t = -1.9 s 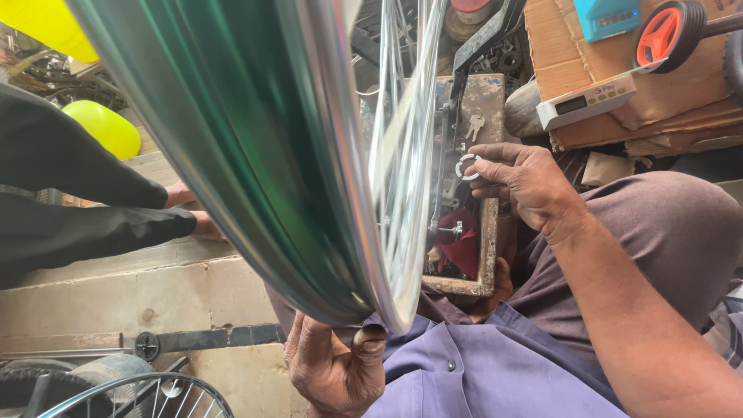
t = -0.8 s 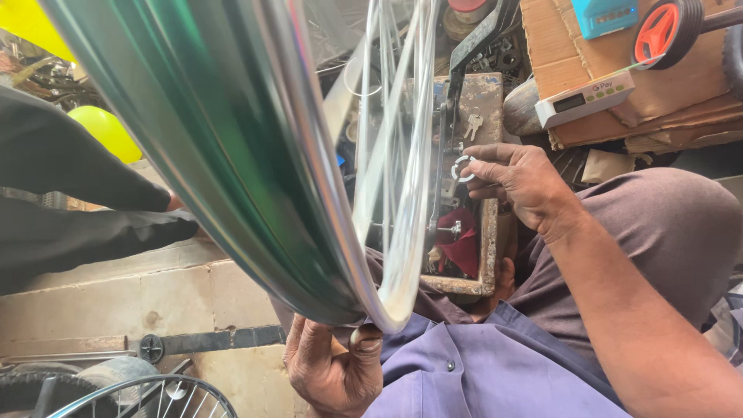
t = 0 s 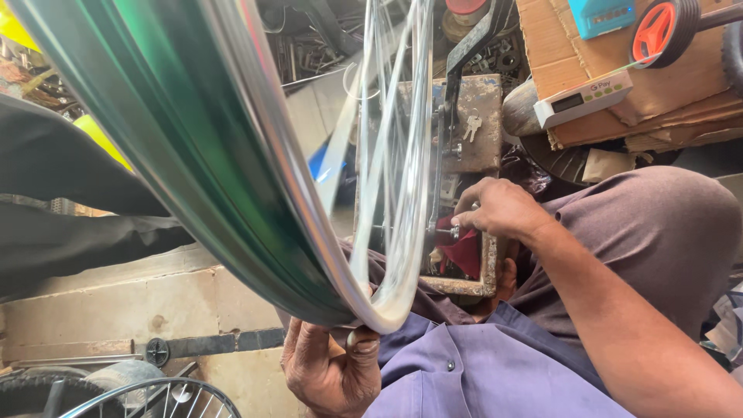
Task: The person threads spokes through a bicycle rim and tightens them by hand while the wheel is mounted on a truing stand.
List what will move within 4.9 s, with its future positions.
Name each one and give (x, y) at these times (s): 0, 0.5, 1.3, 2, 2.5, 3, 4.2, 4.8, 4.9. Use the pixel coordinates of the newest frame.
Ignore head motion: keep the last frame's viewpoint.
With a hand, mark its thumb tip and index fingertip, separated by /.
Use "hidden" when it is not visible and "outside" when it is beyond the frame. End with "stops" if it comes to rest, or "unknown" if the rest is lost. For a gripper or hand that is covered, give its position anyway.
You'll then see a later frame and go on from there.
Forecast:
green-rimmed spoked bicycle wheel: (261, 145) (263, 146) (258, 147) (258, 149) (273, 151) (343, 147) (464, 120) (410, 133) (382, 139)
left hand: (380, 322)/(353, 283) (378, 322)/(350, 284) (378, 325)/(348, 290) (380, 324)/(355, 287) (388, 322)/(349, 278) (251, 4)/outside (343, 259)/(337, 257) (344, 260)/(339, 255) (338, 266)/(335, 252)
right hand: (458, 223)/(461, 213) (456, 216)/(461, 209) (454, 216)/(459, 209) (454, 216)/(459, 210) (451, 216)/(460, 210) (457, 202)/(466, 197) (486, 203)/(484, 197) (457, 200)/(452, 191) (453, 206)/(449, 205)

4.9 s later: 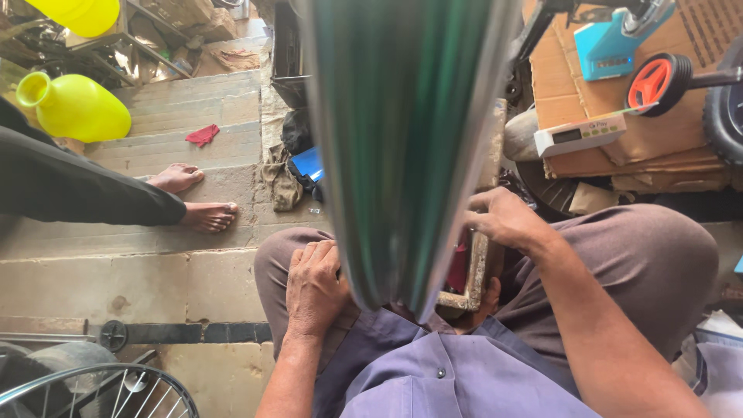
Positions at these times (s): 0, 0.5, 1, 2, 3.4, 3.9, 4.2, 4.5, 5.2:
green-rimmed spoked bicycle wheel: (406, 145) (334, 143) (323, 145) (322, 142) (327, 146) (318, 145) (314, 143) (336, 142) (340, 144)
left hand: (345, 263)/(344, 249) (357, 267)/(349, 251) (396, 281)/(396, 257) (403, 287)/(398, 260) (404, 282)/(399, 261) (403, 285)/(397, 257) (402, 288)/(400, 264) (371, 371)/(330, 304) (402, 298)/(371, 276)
right hand: (462, 220)/(457, 219) (428, 223)/(447, 229) stops

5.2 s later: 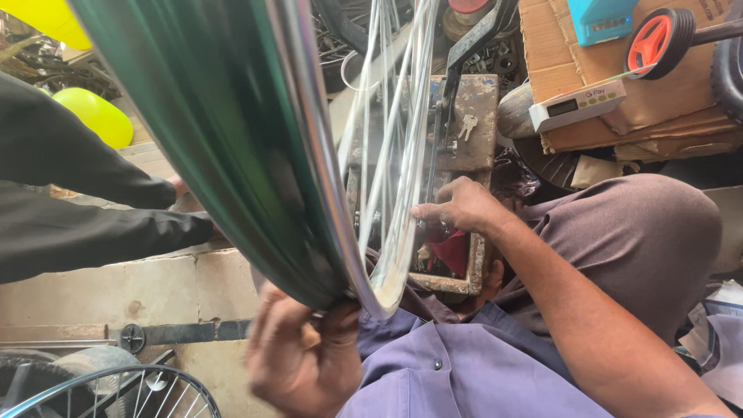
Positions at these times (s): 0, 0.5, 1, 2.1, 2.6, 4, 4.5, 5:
green-rimmed spoked bicycle wheel: (284, 139) (269, 135) (250, 145) (240, 136) (248, 135) (255, 137) (258, 138) (252, 129)
left hand: (359, 290)/(332, 270) (387, 285)/(383, 261) (382, 249)/(381, 227) (414, 201)/(415, 189) (414, 209)/(409, 204) (354, 326)/(328, 276) (357, 308)/(328, 278) (387, 285)/(378, 266)

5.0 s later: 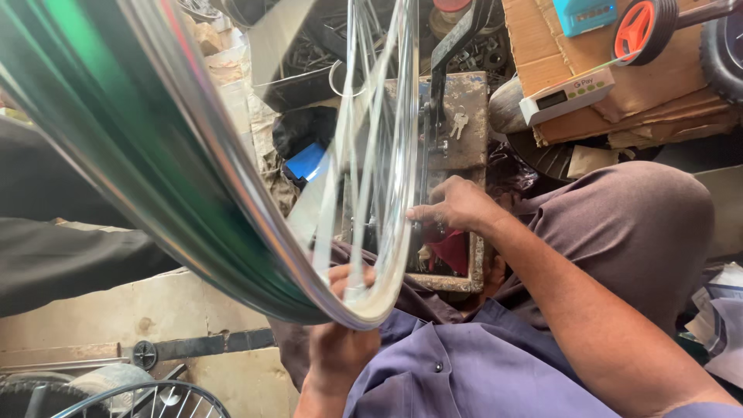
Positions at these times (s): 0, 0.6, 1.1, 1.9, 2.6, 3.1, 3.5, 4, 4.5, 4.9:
green-rimmed spoked bicycle wheel: (232, 145) (225, 148) (221, 136) (216, 142) (248, 146) (263, 146) (281, 143) (320, 138) (316, 132) (300, 138)
left hand: (379, 288)/(368, 271) (381, 252)/(379, 230) (380, 202)/(382, 187) (387, 219)/(385, 199) (390, 219)/(402, 204) (419, 224)/(386, 223) (391, 242)/(378, 233) (394, 236)/(385, 230) (392, 214)/(384, 209) (379, 245)/(372, 241)
right hand: (408, 215)/(434, 220) (408, 217)/(434, 221) (411, 218)/(435, 222) (426, 216)/(417, 198) (400, 229)/(400, 206) (431, 229)/(413, 207) (411, 215)/(405, 198) (400, 227)/(402, 207) (425, 250)/(401, 204) (404, 205)/(406, 186)

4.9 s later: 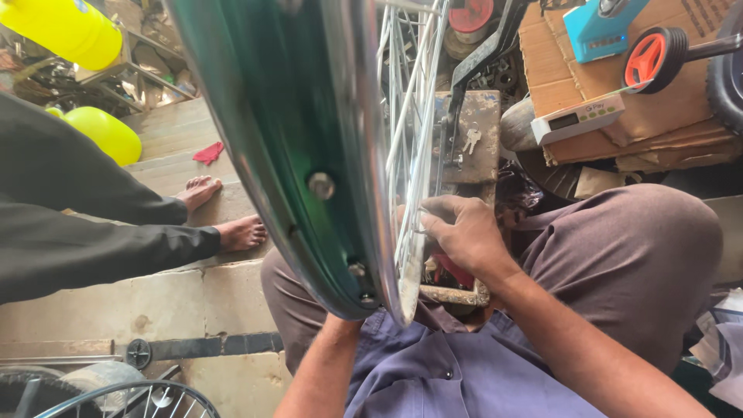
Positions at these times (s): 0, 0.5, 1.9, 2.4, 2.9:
green-rimmed spoked bicycle wheel: (319, 145) (332, 150) (347, 149) (375, 148) (357, 142)
left hand: (391, 256)/(383, 251) (396, 245)/(391, 241) (403, 238)/(400, 233) (405, 241)/(403, 235) (391, 262)/(393, 255)
right hand: (422, 217)/(424, 199) (442, 231)/(430, 219) (430, 257)/(410, 208) (417, 237)/(419, 241) (412, 233)/(405, 224)

